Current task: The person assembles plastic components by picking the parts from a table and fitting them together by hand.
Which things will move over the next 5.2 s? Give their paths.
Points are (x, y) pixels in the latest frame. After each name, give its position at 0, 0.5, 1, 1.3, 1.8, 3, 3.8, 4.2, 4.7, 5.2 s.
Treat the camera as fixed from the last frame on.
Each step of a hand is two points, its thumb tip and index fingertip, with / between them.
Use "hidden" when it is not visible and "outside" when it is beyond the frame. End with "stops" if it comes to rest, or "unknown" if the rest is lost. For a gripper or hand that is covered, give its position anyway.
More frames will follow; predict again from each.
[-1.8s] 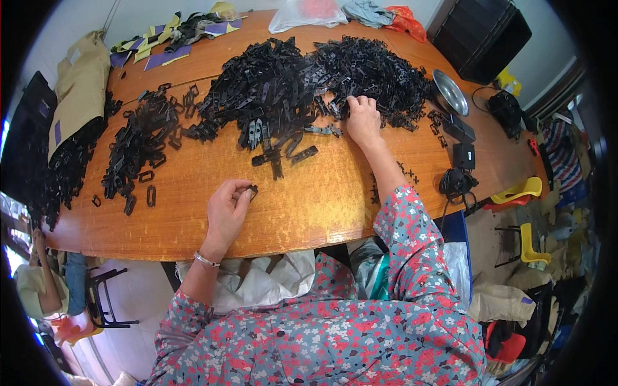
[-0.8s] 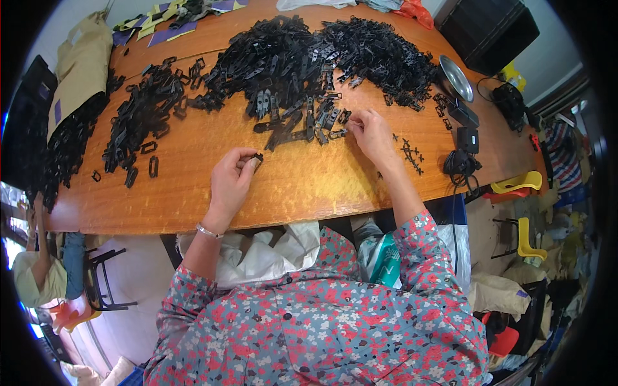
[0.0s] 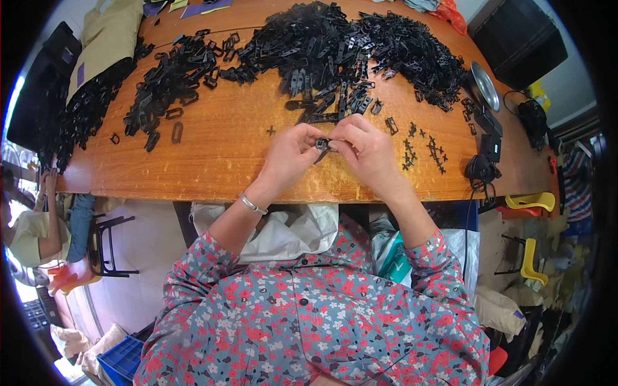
black plastic buckle frame: (321, 151) (313, 157) (311, 164) (318, 162) (333, 175) (330, 151) (299, 179) (290, 203) (281, 223) hidden
small black plastic clip insert: (328, 145) (325, 155) (320, 164) (322, 161) hidden hidden hidden hidden hidden hidden
long black plastic plate: hidden hidden hidden hidden hidden (321, 140) (292, 175) (284, 200) (275, 223) hidden
left hand: (320, 149)/(322, 138) (322, 167)/(325, 146) (322, 173)/(325, 155) (307, 158)/(311, 154) (328, 124)/(331, 114) (324, 154)/(324, 132) (288, 137)/(310, 133) (270, 152)/(300, 159) (266, 178)/(279, 182) (317, 163)/(328, 149)
right hand: (336, 142)/(338, 137) (332, 153)/(331, 148) (328, 162)/(331, 159) (322, 176)/(319, 161) (344, 169)/(334, 163) (324, 161)/(331, 153) (303, 183)/(299, 177) (277, 208)/(275, 200) (281, 229)/(277, 225) (358, 148)/(354, 144)

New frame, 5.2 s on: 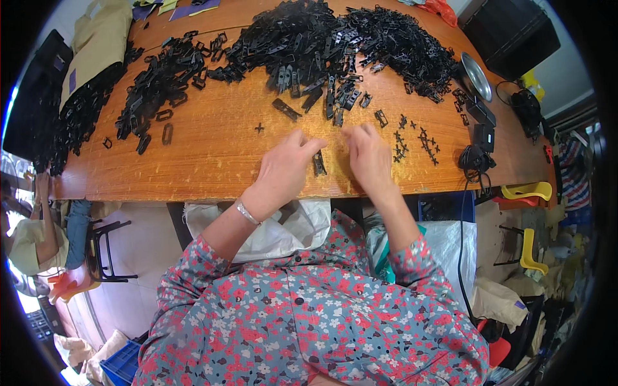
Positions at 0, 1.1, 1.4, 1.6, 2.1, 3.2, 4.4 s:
long black plastic plate: (319, 161) (319, 161) (319, 161) (319, 161) (319, 161) hidden (301, 154)
black plastic buckle frame: (167, 134) (181, 126) (262, 146) (278, 152) (281, 159) (307, 177) (317, 165)
small black plastic clip insert: hidden (290, 174) (281, 148) (290, 152) (289, 163) hidden hidden
left hand: (306, 159)/(317, 143) (188, 131)/(182, 122) (260, 151)/(265, 130) (279, 160)/(282, 136) (282, 170)/(281, 145) (283, 140)/(277, 134) (301, 168)/(303, 144)
right hand: (348, 142)/(343, 138) (296, 176)/(296, 171) (290, 153)/(292, 151) (294, 154)/(297, 155) (291, 162)/(297, 164) (305, 177)/(300, 179) (299, 173)/(312, 158)

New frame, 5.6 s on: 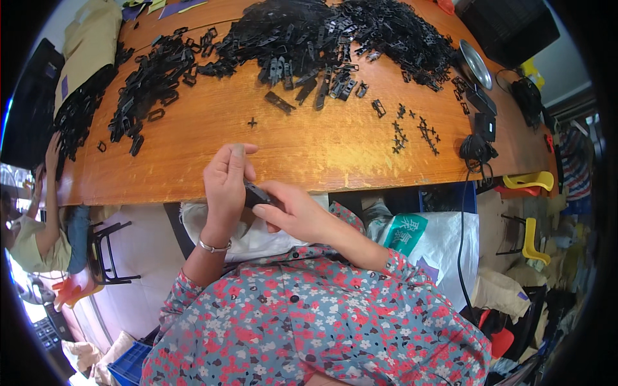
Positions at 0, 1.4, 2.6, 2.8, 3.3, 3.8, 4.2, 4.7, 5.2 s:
small black plastic clip insert: (379, 109) (374, 107) (275, 145) (277, 150) (283, 141) (279, 153) hidden hidden hidden
black plastic buckle frame: (136, 145) (134, 141) (260, 150) (266, 157) (271, 149) (271, 155) (273, 158) (293, 165) (289, 171)
left hand: (237, 148)/(254, 151) (142, 144)/(132, 138) (262, 149)/(267, 143) (276, 157)/(283, 147) (277, 155)/(276, 134) (276, 163)/(276, 139) (277, 161)/(282, 144) (284, 101)/(275, 91) (271, 105)/(264, 94)
right hand: (256, 207)/(260, 210) (367, 106)/(372, 102) (283, 144)/(281, 141) (286, 149)/(285, 147) (292, 145)/(295, 145) (285, 153)/(288, 149) (283, 165)/(285, 161) (302, 159)/(293, 158) (293, 170)/(289, 161)

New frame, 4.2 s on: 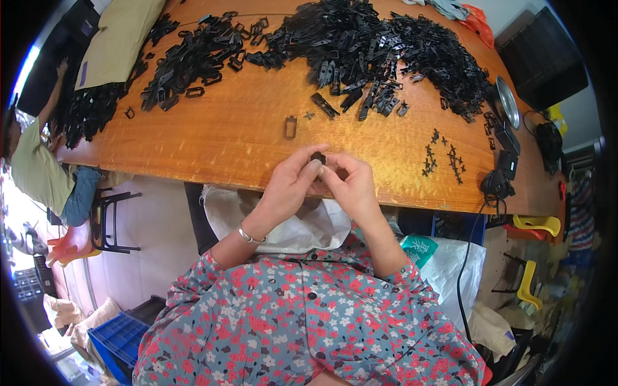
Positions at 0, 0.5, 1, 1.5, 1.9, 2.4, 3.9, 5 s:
black plastic buckle frame: (318, 159) (335, 170) (328, 174) (328, 157) (332, 160) (318, 176) hidden hidden
long black plastic plate: (324, 105) (328, 107) (318, 101) (323, 138) (325, 148) (307, 166) hidden hidden
black plastic cross-pin cluster: (429, 160) (429, 160) (429, 160) (429, 160) (429, 160) (429, 160) hidden (396, 135)
left hand: (317, 163)/(323, 147) (332, 105)/(324, 94) (316, 106)/(312, 94) (320, 146)/(325, 128) (330, 165)/(330, 135) (295, 142)/(314, 141) (289, 134)/(283, 114) (337, 145)/(339, 128)
right hand: (321, 167)/(324, 165) (343, 166)/(332, 163) (330, 175)/(327, 165) (328, 165)/(332, 153) (326, 167)/(338, 155) (309, 180)/(308, 168) (408, 114)/(412, 112) (402, 136)/(406, 132)

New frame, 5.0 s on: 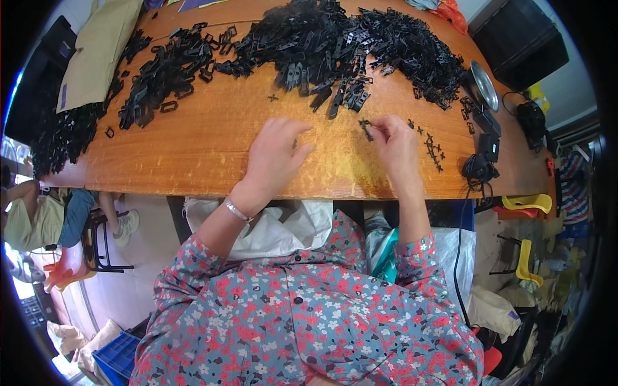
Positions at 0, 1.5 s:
black plastic cross-pin cluster: (367, 129) (408, 151)
left hand: (307, 146)/(307, 128) (351, 140)/(357, 123)
right hand: (374, 130)/(377, 125) (340, 167)/(342, 160)

